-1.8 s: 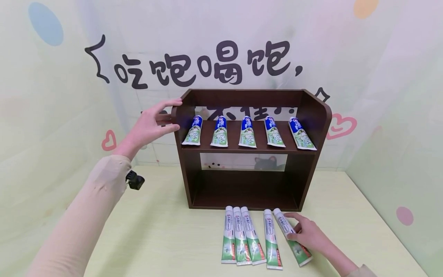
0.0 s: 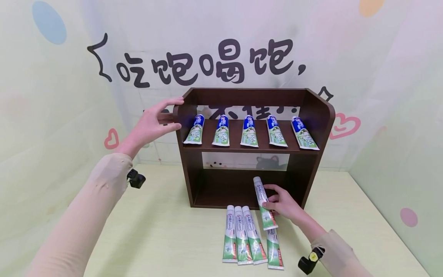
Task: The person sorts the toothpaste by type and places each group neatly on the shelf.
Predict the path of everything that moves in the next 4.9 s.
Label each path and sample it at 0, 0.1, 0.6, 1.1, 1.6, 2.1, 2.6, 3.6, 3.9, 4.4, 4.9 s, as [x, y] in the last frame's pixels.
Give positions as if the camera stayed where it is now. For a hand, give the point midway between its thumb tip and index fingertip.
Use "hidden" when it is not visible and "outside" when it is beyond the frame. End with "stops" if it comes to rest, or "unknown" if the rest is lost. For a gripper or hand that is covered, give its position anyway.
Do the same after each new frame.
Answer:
white and green toothpaste tube: [264, 203] [262, 201] [251, 195] [241, 189] [228, 183] [219, 179] [210, 179] [203, 184] stops
right hand: [255, 195] [253, 193] [245, 187] [235, 181] [222, 176] [213, 173] [206, 172] [198, 181] [196, 184] stops

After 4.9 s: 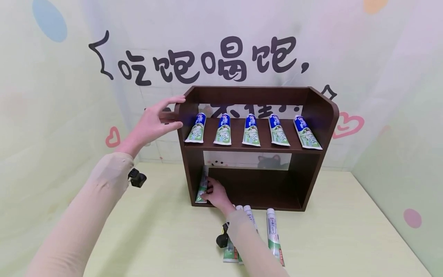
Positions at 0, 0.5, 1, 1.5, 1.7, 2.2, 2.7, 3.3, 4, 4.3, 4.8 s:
right hand: [197, 185] [197, 185] [197, 185] [197, 186] [197, 186] [197, 186] [197, 186] [196, 182] [197, 179] [199, 182] [210, 184]

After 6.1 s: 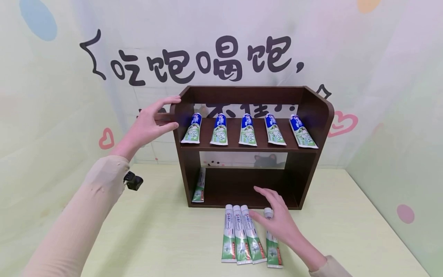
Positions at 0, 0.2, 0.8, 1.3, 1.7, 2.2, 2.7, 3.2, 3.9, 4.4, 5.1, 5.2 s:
white and green toothpaste tube: [271, 239] [271, 239] [271, 239] [271, 239] [271, 239] [271, 240] [270, 240] [270, 239] [273, 239] [271, 236] [272, 229] [271, 227]
right hand: [244, 199] [250, 202] [258, 209] [262, 214] [263, 217] [262, 225] [259, 228] [255, 227] [257, 225] [257, 222] [256, 214] [256, 212]

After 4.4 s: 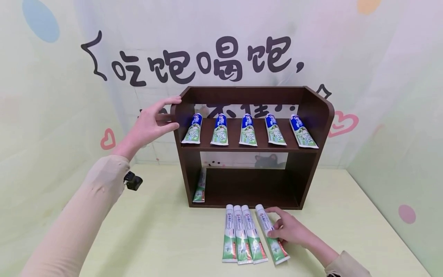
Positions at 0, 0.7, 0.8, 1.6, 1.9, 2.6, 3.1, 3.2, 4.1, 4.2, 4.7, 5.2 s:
white and green toothpaste tube: [271, 235] [269, 226] [269, 224] [262, 214] [257, 209] [244, 197] [236, 192] [234, 191] [220, 180] [219, 180] [218, 182] [217, 186]
right hand: [258, 222] [257, 214] [257, 212] [251, 203] [247, 199] [236, 188] [228, 181] [226, 180] [214, 172] [214, 172] [212, 175] [210, 179]

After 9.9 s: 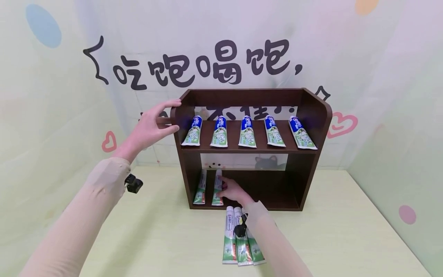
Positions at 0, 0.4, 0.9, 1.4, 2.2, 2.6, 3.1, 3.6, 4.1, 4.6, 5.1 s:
white and green toothpaste tube: [253, 242] [253, 242] [253, 242] [253, 242] [253, 242] [252, 234] stops
right hand: [210, 184] [211, 185] [217, 183] [225, 188] [240, 210] [241, 224] [241, 226] [239, 225] [239, 226] [239, 223] [241, 222]

